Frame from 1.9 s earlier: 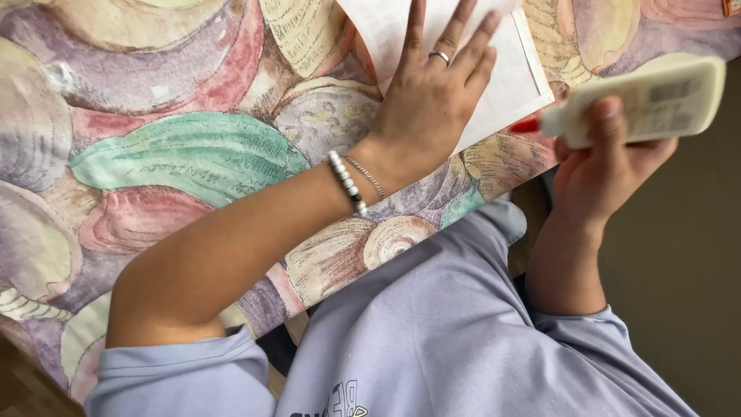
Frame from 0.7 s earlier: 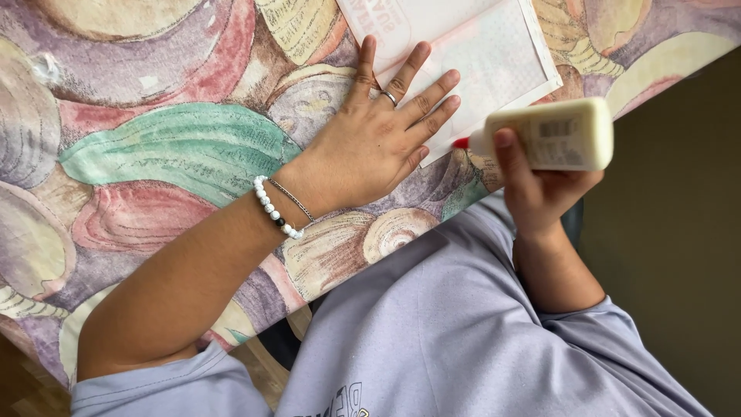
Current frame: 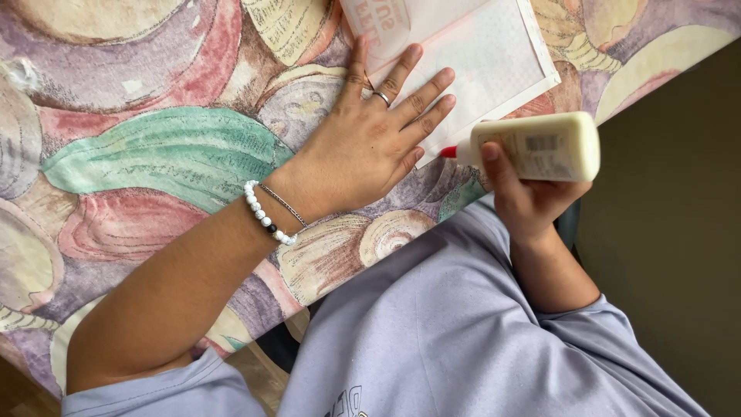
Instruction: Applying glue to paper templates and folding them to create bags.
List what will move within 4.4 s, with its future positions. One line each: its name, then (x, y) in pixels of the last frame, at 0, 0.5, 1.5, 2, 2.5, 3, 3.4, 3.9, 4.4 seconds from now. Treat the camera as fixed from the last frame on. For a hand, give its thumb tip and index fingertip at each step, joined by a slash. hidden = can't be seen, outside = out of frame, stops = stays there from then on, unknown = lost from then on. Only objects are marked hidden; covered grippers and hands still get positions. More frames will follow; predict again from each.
white glue bottle with red nozzle: (530, 147) (565, 127) (668, 76) (639, 86) (668, 10) outside stops
orange and white Waffle Haus paper bag: (449, 58) (451, 56) (452, 61) (453, 59) (452, 53) (455, 64) (448, 72) (464, 88) (476, 45)
left hand: (428, 152)/(455, 101) (427, 153)/(459, 99) (428, 152)/(453, 87) (426, 153)/(452, 87) (428, 140)/(435, 86) (426, 124)/(415, 93) outside outside (446, 10)/(446, 7)
right hand: (490, 144)/(531, 130) (528, 120)/(567, 115) (634, 73)/(689, 86) (610, 80)/(668, 90) outside/(664, 25) unknown

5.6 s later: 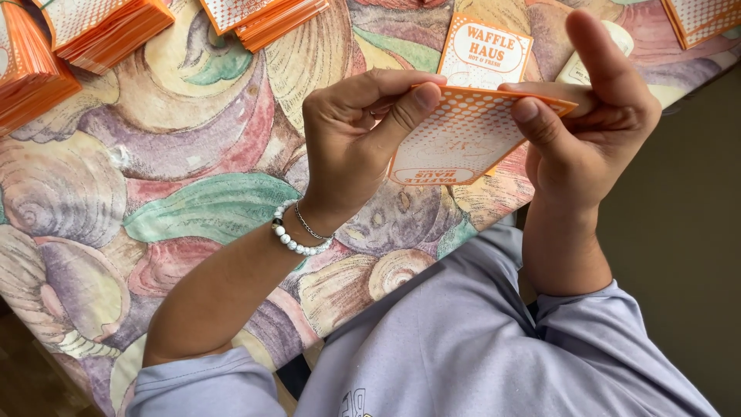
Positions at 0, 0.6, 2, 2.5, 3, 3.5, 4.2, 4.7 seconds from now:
orange and white Waffle Haus paper bag: (469, 133) (467, 132) (447, 128) (461, 108) (418, 133) (404, 129) (388, 147) (389, 169)
left hand: (434, 93)/(435, 82) (424, 85)/(424, 75) (412, 68)/(406, 69) (399, 61)/(395, 58) (327, 104)/(330, 112) (373, 219)/(357, 153) (353, 211)/(334, 158) (400, 272)/(393, 223)
right hand: (519, 103)/(588, 20) (528, 77)/(600, 8) (500, 138)/(543, 35) (546, 88)/(614, 28) (477, 65)/(484, 36) (361, 152)/(337, 146) (452, 82)/(427, 62) (404, 274)/(402, 211)

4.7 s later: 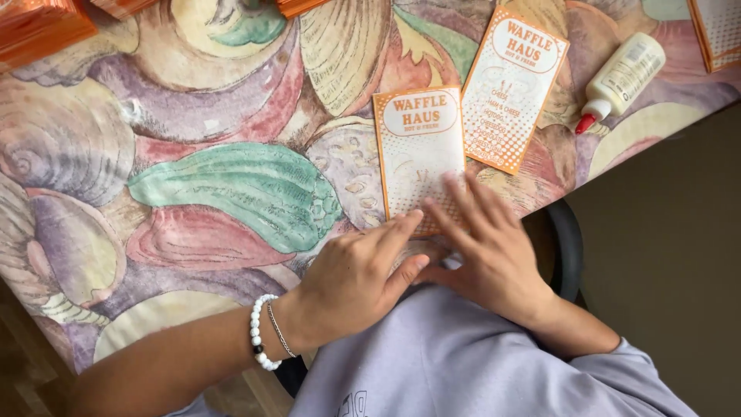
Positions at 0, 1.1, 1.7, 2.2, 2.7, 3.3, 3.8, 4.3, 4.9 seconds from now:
white glue bottle with red nozzle: (623, 76) (623, 76) (623, 76) (623, 76) (623, 76) (623, 76) (623, 76) (656, 84) (597, 153)
orange and white Waffle Haus paper bag: (420, 156) (711, 34) hidden hidden hidden hidden hidden hidden hidden
orange and white Waffle Haus paper bag: (509, 90) (490, 99) (485, 95) (492, 83) (500, 89) (465, 74) (453, 95) (459, 98) (458, 100)
left hand: (426, 260)/(421, 210) (478, 205)/(496, 148) (497, 178)/(477, 168) (485, 154)/(473, 163) (491, 143)/(499, 138) (466, 157)/(480, 132) (421, 168)/(447, 130) (450, 180)/(475, 133) (430, 190)/(472, 153)
right hand: (418, 266)/(426, 201) outside (696, 3)/(725, 22) unknown

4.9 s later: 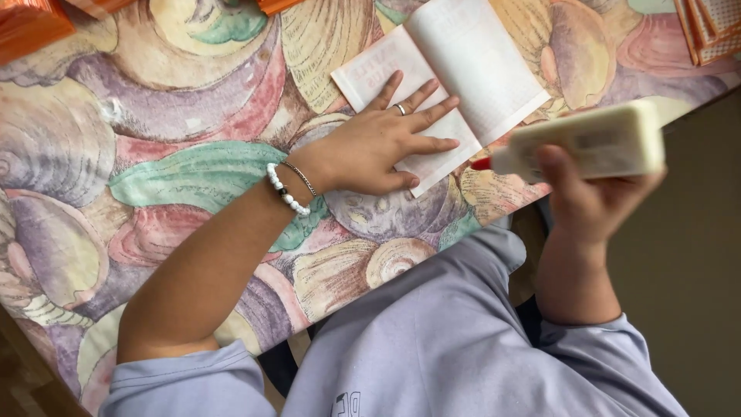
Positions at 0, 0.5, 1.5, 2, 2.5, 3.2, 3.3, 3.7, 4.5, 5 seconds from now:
white glue bottle with red nozzle: (579, 144) (478, 179) (484, 190) (501, 186) (517, 180) (555, 153) (545, 161) (578, 137) (628, 140) (489, 187)
orange and white Waffle Haus paper bag: (441, 93) (442, 91) (443, 98) (443, 98) (445, 99) (444, 96) (443, 97) (444, 97) (430, 96) (445, 118)
left hand: (416, 185)/(458, 147) (414, 185)/(459, 148) (417, 184)/(459, 147) (417, 184)/(460, 146) (416, 184)/(460, 145) (415, 183)/(461, 145) (415, 183)/(461, 146) (418, 185)/(462, 145) (465, 121)/(483, 97) (420, 189)/(443, 162)
right hand: (552, 150)/(583, 138) (453, 183)/(477, 163) (465, 192)/(530, 191) (482, 188)/(553, 189) (503, 177)/(571, 184) (538, 151)/(585, 158) (535, 152)/(584, 157) (566, 132)/(601, 134) (613, 136)/(607, 135) (457, 193)/(506, 190)

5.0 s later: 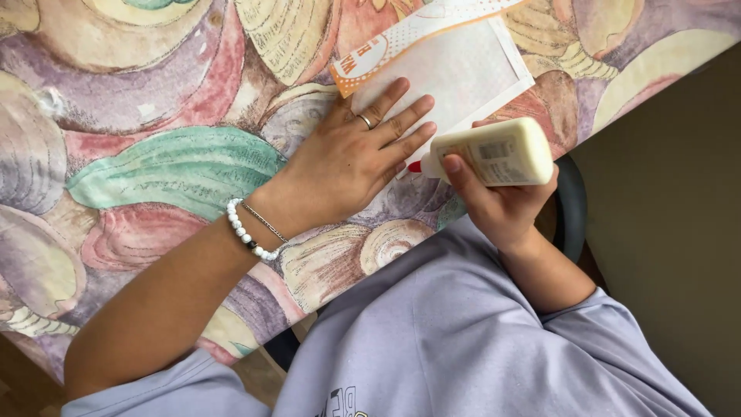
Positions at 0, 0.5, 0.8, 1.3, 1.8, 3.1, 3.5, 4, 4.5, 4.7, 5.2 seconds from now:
white glue bottle with red nozzle: (489, 154) (461, 172) (522, 137) (561, 115) (596, 95) (660, 54) (658, 23) stops
orange and white Waffle Haus paper bag: (434, 75) (411, 65) (411, 62) (410, 60) (413, 59) (413, 64) (410, 68) (410, 74) (429, 112) (442, 186) (429, 229)
left hand: (409, 163)/(434, 129) (408, 164)/(436, 128) (408, 162)/(438, 127) (409, 162)/(439, 126) (409, 162)/(439, 125) (402, 163)/(435, 128) (403, 169)/(421, 144) (407, 173)/(416, 147) (340, 232)/(344, 210) (292, 34)/(356, 79) (421, 177)/(424, 188)
right hand: (453, 163)/(508, 157) (445, 170)/(506, 159) (501, 134)/(565, 130) (540, 103)/(635, 80) (572, 91)/(642, 103) (663, 34)/(665, 58) (658, 2)/outside (457, 47)/outside (489, 53)/(493, 31) (492, 101)/(465, 93) (450, 157)/(433, 166)

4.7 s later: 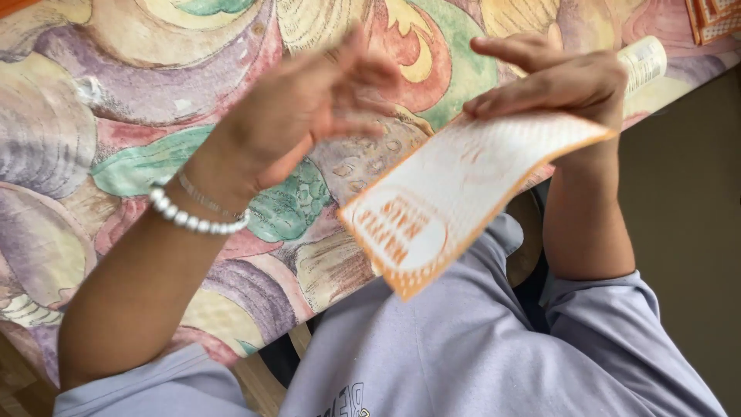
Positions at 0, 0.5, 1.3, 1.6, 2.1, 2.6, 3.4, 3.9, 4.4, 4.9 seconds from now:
orange and white Waffle Haus paper bag: (463, 191) (449, 229) (471, 150) (466, 169) (459, 165) (455, 181) (436, 161) (455, 125) stops
left hand: (361, 50)/(396, 94) (442, 184)/(442, 195) (403, 132)/(400, 136) (433, 149)/(421, 89) (427, 121)/(427, 111) (429, 129)/(429, 118) (400, 103)/(406, 69) (386, 85)/(383, 72) (382, 86)/(380, 74) (383, 86)/(379, 77)
right hand: (514, 119)/(486, 113) (478, 162)/(458, 172) (510, 115)/(601, 8) (508, 120)/(600, 24) (515, 119)/(612, 36) (444, 138)/(458, 105) (462, 181)/(475, 63) (532, 108)/(574, 49) (537, 107)/(577, 55) (538, 103)/(578, 52)

